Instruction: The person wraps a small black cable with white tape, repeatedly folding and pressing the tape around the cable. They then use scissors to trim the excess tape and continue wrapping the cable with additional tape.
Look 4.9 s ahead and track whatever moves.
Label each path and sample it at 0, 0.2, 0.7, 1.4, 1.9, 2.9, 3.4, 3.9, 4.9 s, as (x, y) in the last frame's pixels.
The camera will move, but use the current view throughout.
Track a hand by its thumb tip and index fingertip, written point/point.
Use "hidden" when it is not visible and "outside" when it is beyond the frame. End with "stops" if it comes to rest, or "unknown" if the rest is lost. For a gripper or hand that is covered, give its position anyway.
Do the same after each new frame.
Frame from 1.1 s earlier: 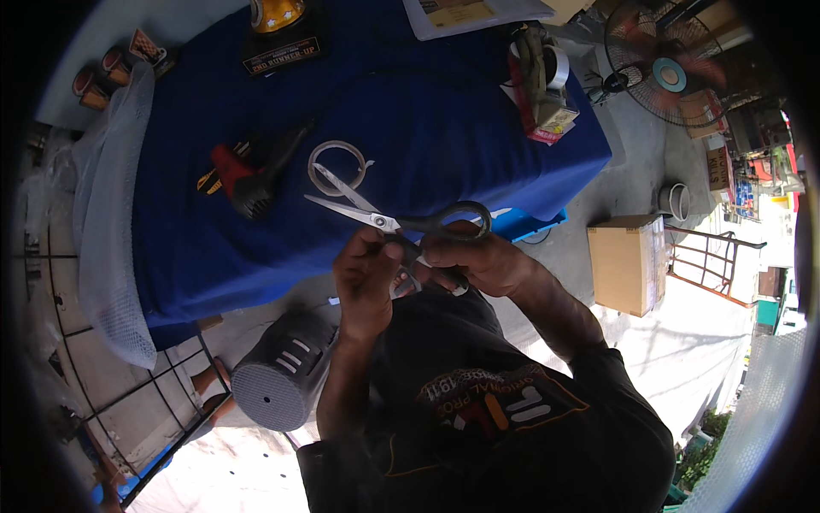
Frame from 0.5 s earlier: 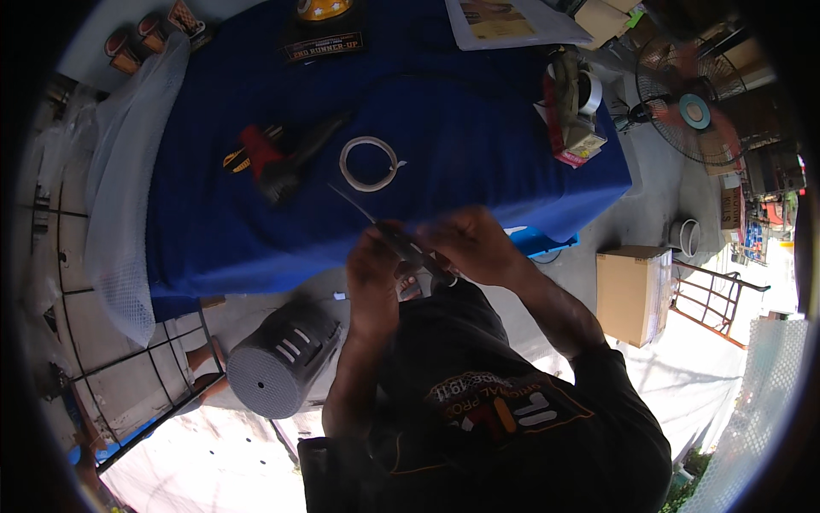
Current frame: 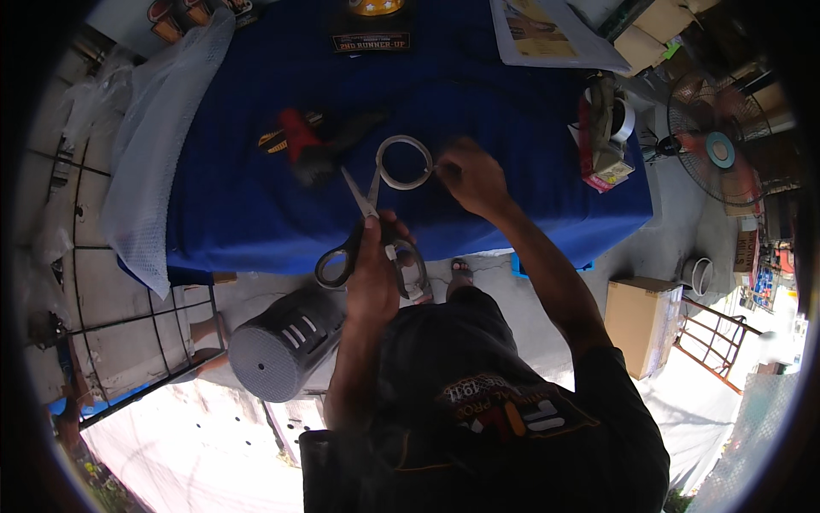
black-handled scissors: (372, 223) (363, 221) (401, 202) (436, 183) (436, 183) (436, 183) (436, 183) (427, 185) (398, 209)
white tape roll: (405, 162) (412, 161) (507, 169) (496, 284) (493, 276) (486, 260) (472, 280) (481, 252) (482, 259)
left hand: (370, 219)/(389, 214) (366, 215)/(380, 216) (410, 194)/(409, 201) (478, 263)/(473, 254) (467, 251)/(466, 253) (453, 208)/(445, 208) (434, 195)/(426, 195) (415, 218)/(437, 202) (410, 232)/(422, 213)
right hand: (444, 171)/(443, 161) (450, 163)/(448, 161) (539, 153)/(531, 154) (484, 253)/(480, 256) (481, 261)/(476, 248) (480, 253)/(477, 232) (466, 248)/(447, 245) (476, 246)/(454, 236) (452, 229)/(449, 236)

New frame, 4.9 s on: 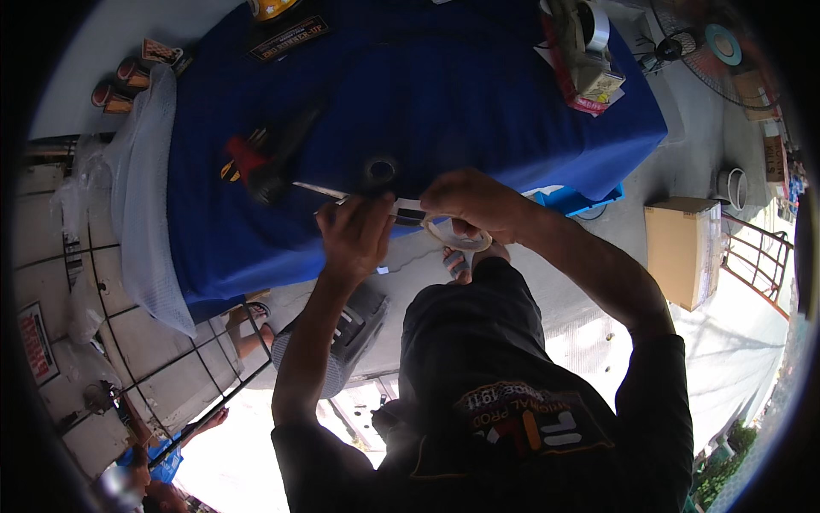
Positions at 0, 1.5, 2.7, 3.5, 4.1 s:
black-handled scissors: (365, 196) (383, 195) (382, 191) (378, 193) (376, 198)
white tape roll: (456, 231) (404, 269) (436, 290) (441, 272) (457, 254)
left hand: (387, 215)/(390, 194) (378, 228)/(393, 212) (382, 223)/(394, 212) (393, 225)/(401, 211) (410, 233)/(414, 211)
right hand: (424, 203)/(425, 209) (399, 225)/(399, 237) (412, 240)/(406, 261) (430, 230)/(414, 241) (435, 208)/(426, 221)

